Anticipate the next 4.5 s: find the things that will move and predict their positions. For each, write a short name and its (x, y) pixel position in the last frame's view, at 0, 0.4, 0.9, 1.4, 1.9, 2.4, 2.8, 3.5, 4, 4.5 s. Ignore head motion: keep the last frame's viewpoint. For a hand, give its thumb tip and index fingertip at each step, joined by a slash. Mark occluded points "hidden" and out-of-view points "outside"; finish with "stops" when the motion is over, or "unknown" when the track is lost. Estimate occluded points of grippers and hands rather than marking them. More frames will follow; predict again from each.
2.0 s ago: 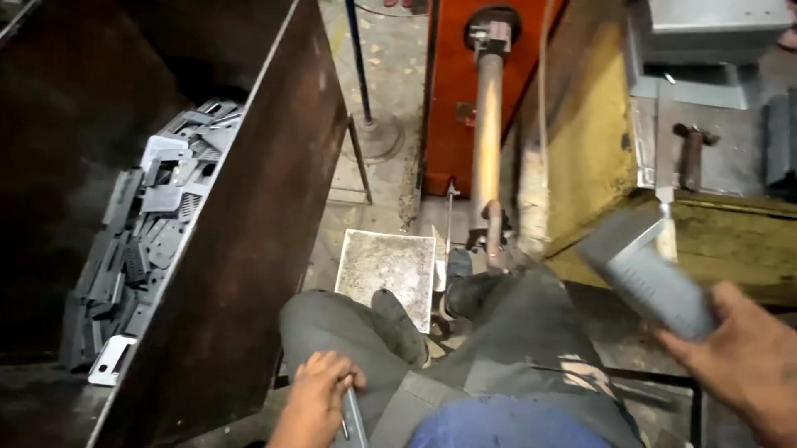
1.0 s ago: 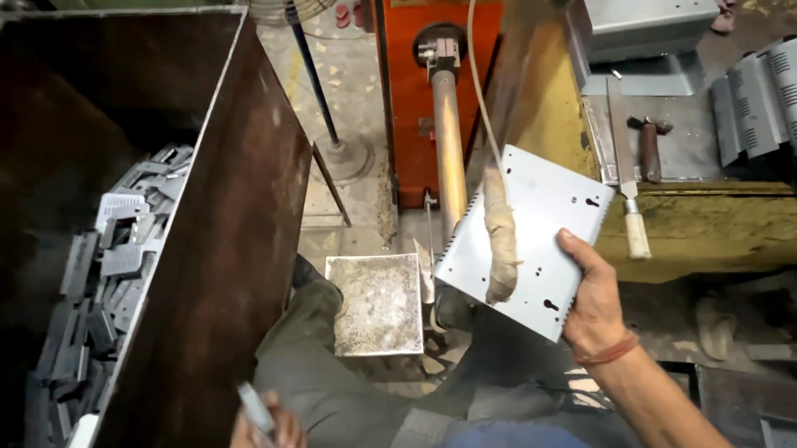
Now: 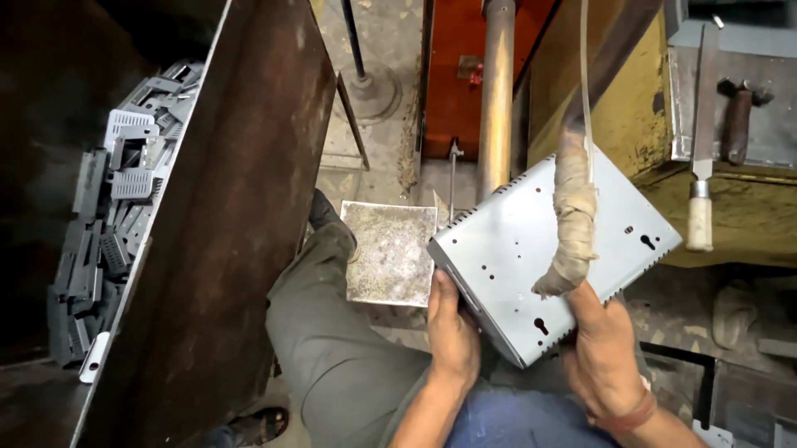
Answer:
grey vented sheet-metal casing: (557, 253) (561, 236) (554, 233) (567, 203) (570, 214) (570, 202) (577, 189) (556, 187) (569, 185) (574, 194)
grey metal end plate with cutout: (473, 305) (473, 294) (468, 280) (482, 246) (489, 239) (483, 234) (481, 229) (507, 284) hidden hidden
left hand: (438, 278)/(458, 248) (440, 262)/(466, 242) (446, 249)/(443, 223) (532, 285)/(440, 189) (529, 272)/(458, 183) (526, 271)/(452, 181) (524, 275)/(452, 182) (480, 274)/(466, 237) (483, 292)/(503, 264) (488, 290)/(483, 234)
right hand: (573, 280)/(556, 271) (580, 275)/(558, 281) (577, 268)/(560, 273) (593, 223)/(568, 246) (589, 239)/(565, 222) (588, 215)/(560, 242) (585, 223)/(569, 232) (611, 190)/(596, 197) (617, 185)/(599, 175) (619, 193)/(600, 186)

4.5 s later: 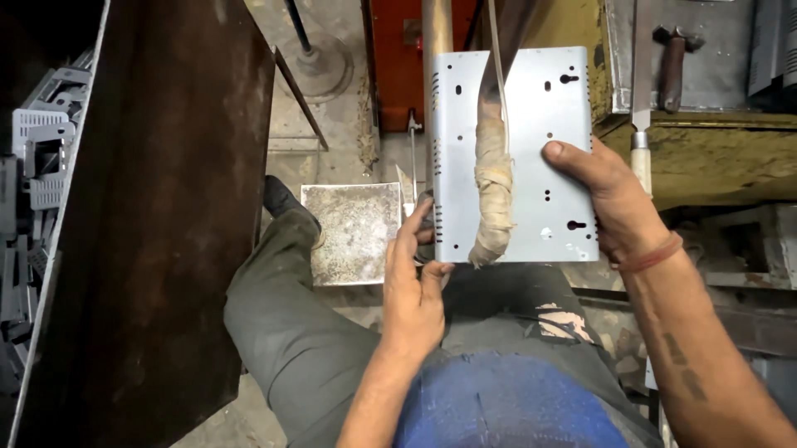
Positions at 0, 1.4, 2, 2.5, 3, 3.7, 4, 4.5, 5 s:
grey vented sheet-metal casing: (514, 156) (482, 162) (434, 150) (451, 201) (524, 228) (537, 218) (533, 221) (532, 217) (535, 213)
grey metal end plate with cutout: hidden hidden hidden (405, 244) (414, 254) (431, 245) (429, 245) (429, 247) (438, 246)
left hand: (437, 261)/(426, 205) (409, 270)/(408, 241) (383, 262)/(357, 208) (407, 242)/(381, 186) (446, 288)/(430, 211) (447, 285)/(446, 208) (446, 282)/(442, 208) (447, 284)/(440, 212) (434, 261)/(444, 198)
right hand: (558, 151)/(543, 146) (525, 155)/(520, 151) (485, 184)/(483, 179) (458, 238)/(513, 162) (493, 290)/(475, 223) (508, 272)/(496, 233) (512, 276)/(493, 226) (516, 268)/(501, 228) (515, 266)/(501, 223)

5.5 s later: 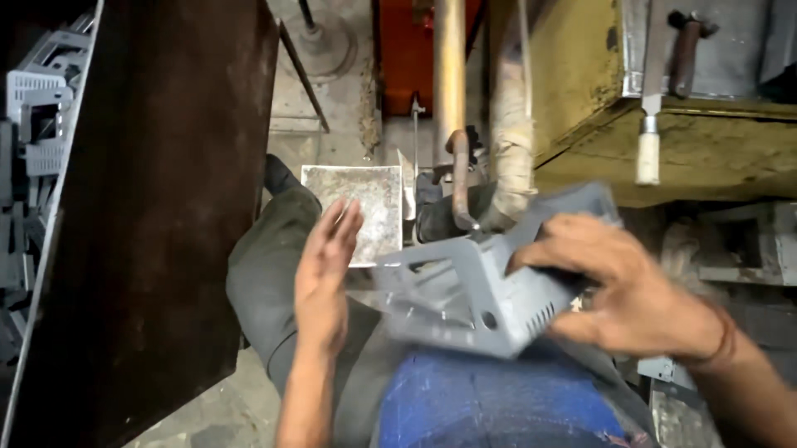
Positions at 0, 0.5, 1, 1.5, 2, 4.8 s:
grey vented sheet-metal casing: (529, 268) (394, 297) (377, 187) (381, 154) (373, 163) (738, 373)
grey metal end plate with cutout: (438, 299) (508, 294) (477, 232) hidden hidden hidden
left hand: (340, 249)/(346, 207) (404, 296)/(394, 307) (438, 188)/(415, 198) (437, 162)/(418, 160) (430, 172)/(410, 173) unknown
right hand: (527, 327)/(516, 270) (544, 324)/(556, 201) (467, 251)/(476, 194) (477, 228)/(488, 176) (489, 225)/(489, 185) outside

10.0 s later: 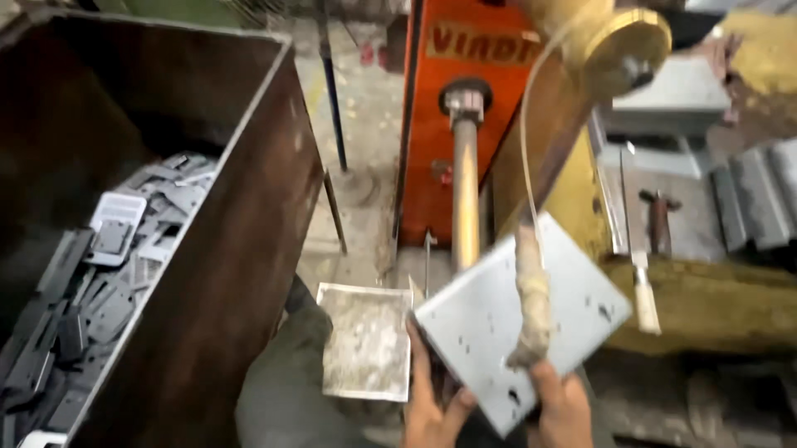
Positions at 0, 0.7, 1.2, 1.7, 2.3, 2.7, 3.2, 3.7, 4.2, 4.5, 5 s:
grey vented sheet-metal casing: (523, 317) (530, 301) (534, 295) (529, 285) (521, 282) (517, 295) (543, 288) (536, 278) stops
grey slotted metal end plate: (446, 370) (460, 334) (459, 332) (455, 322) (449, 343) hidden hidden hidden hidden hidden hidden
left hand: (468, 391)/(409, 326) (494, 372)/(430, 293) (494, 371)/(429, 293) (494, 369)/(425, 289) (498, 377)/(413, 302) (459, 368)/(411, 309) (496, 377)/(489, 350) (495, 370)/(495, 351) (492, 379)/(462, 314) (482, 377)/(480, 321) (474, 372)/(482, 335)
right hand: (538, 368)/(529, 355) (541, 336)/(518, 329) (544, 329)/(522, 317) (546, 331)/(520, 312) (539, 313)/(530, 331) (546, 320)/(540, 313) (569, 279)/(569, 285) (566, 276)/(569, 282) (579, 285)/(564, 277) (579, 284)/(563, 278) (574, 282)/(559, 268)

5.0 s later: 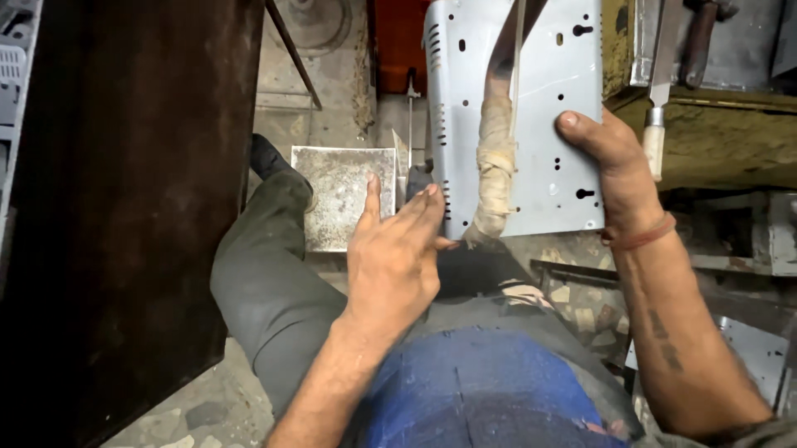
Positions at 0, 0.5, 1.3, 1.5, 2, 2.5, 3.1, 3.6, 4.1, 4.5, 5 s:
grey vented sheet-metal casing: (517, 118) (486, 124) (452, 122) (449, 154) (458, 241) (531, 211) (533, 206) (527, 194) (531, 194) (419, 366) (357, 276)
grey slotted metal end plate: hidden hidden (422, 241) (446, 265) (416, 255) (408, 230) (420, 230) (418, 228) (423, 222) (421, 323) (463, 295)
left hand: (430, 241)/(440, 197) (389, 247)/(404, 193) (376, 261)/(359, 186) (391, 259)/(389, 199) (417, 238)/(411, 179) (441, 272)/(438, 179) (440, 273)/(437, 184) (434, 264)/(429, 182) (411, 228)/(413, 171) (334, 333)/(355, 302) (404, 279)/(383, 270)
right hand: (571, 125)/(555, 110) (547, 132)/(523, 120) (512, 162)/(497, 157) (496, 203)/(482, 192) (459, 287)/(462, 184) (488, 286)/(475, 194) (489, 276)/(476, 214) (491, 263)/(471, 212) (504, 257)/(483, 210) (514, 392)/(489, 284) (449, 345)/(459, 248)

